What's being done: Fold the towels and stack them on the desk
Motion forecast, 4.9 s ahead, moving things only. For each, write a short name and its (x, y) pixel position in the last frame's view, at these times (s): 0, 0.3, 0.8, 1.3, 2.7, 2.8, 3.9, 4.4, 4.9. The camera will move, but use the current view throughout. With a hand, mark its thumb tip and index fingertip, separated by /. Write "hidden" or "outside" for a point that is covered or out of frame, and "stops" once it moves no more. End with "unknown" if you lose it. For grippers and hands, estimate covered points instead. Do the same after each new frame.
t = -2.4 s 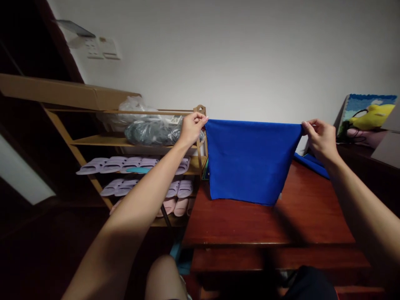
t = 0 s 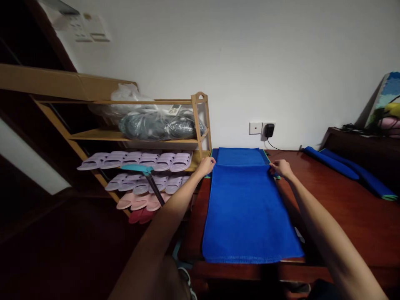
left hand: (212, 164)/(216, 164) (229, 172)/(230, 165) (237, 179)/(232, 168) unknown
right hand: (269, 164)/(270, 168) (253, 169)/(256, 164) (250, 178)/(253, 169) (286, 239)/(277, 216) (288, 264)/(279, 247) (287, 264)/(280, 244) (292, 256)/(286, 248) (314, 269)/(301, 264) (309, 271)/(294, 251)

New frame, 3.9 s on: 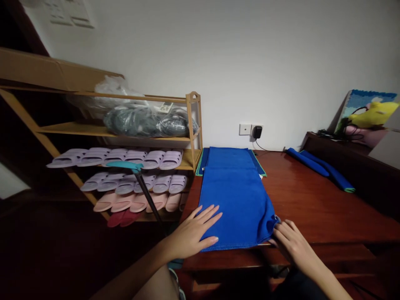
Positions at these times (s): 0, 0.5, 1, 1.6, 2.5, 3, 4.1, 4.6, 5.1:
plain blue towel: (236, 205) (237, 205) (236, 204) (235, 204) (237, 209) (240, 219) (239, 233) (240, 234) (246, 234)
stack of folded blue towels: (230, 160) (230, 160) (230, 160) (230, 160) (230, 160) (234, 166) (233, 181) stops
right hand: (275, 240)/(270, 234) (292, 248)/(282, 246) (288, 251)/(276, 236) (286, 261)/(272, 234) (245, 176)/(246, 169) unknown

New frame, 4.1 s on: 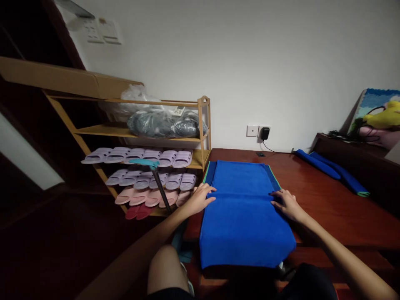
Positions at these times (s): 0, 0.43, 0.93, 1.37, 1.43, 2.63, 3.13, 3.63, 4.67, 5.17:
plain blue towel: (245, 228) (246, 227) (251, 222) (258, 184) (258, 182) (243, 186) (241, 193) (241, 193) (241, 193) (242, 188)
left hand: (216, 197)/(216, 193) (208, 196)/(205, 196) (186, 185)/(187, 186) (195, 135)/(191, 137) (198, 131)/(193, 133) (220, 149)/(220, 149) (232, 164)/(230, 156) (232, 168)/(229, 161) (233, 166)/(228, 158) (239, 212)/(240, 196)
right hand: (271, 200)/(270, 196) (287, 201)/(287, 199) (341, 205)/(334, 198) unknown

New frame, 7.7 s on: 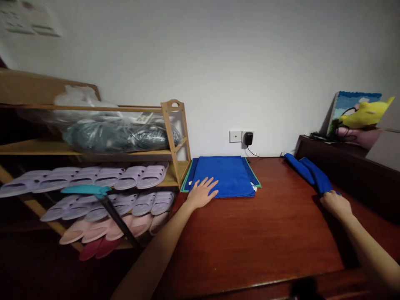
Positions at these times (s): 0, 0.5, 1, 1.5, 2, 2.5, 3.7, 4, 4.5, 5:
blue towel with green trim: (317, 177) (320, 183) (324, 195) (273, 232) (281, 249) (264, 272) (234, 259) (232, 250) (232, 260) (220, 261)
left hand: (218, 192)/(219, 182) (219, 192)/(219, 182) (218, 192)/(219, 182) (217, 191)/(219, 180) (256, 288)/(263, 250) (195, 284)/(208, 282) (219, 183)/(220, 180) (233, 175)/(234, 172) (217, 211)/(219, 213) (201, 278)/(208, 283)

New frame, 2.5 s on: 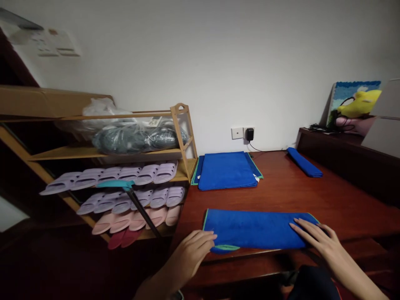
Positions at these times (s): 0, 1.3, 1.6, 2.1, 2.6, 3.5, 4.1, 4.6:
blue towel with green trim: (259, 230) (239, 220) (236, 211) (236, 214) (234, 213) (239, 209) (245, 209) (243, 210)
left hand: (208, 249)/(219, 248) (224, 174)/(224, 171) (235, 167)/(236, 164) (223, 196)/(224, 198) (213, 243)/(219, 247) (256, 245)/(255, 240) (273, 234)/(264, 224) (283, 233)/(272, 230)

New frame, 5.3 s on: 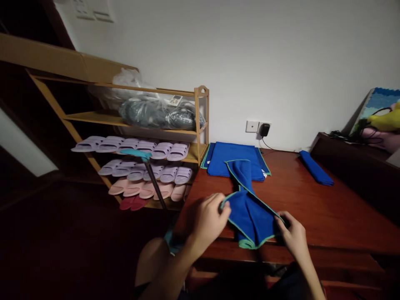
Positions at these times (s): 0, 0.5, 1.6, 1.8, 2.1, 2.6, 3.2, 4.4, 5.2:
blue towel with green trim: (248, 206) (235, 208) (252, 207) (249, 206) (255, 207) (253, 206) (251, 201) (252, 198) (252, 196)
left hand: (226, 203)/(225, 213) (193, 209)/(198, 202) (199, 171)/(196, 170) (208, 170)/(207, 165) (220, 184)/(222, 173) (216, 175)/(218, 172) (220, 160)/(221, 161) (215, 156)/(212, 156) (211, 216)/(219, 194)
right hand: (276, 216)/(275, 218) (273, 209)/(274, 199) (304, 191)/(302, 188) (294, 188)/(295, 181) (307, 185)/(305, 186) (311, 181)/(310, 183) (300, 185)/(294, 180) (294, 171)/(298, 167) (297, 196)/(296, 185)

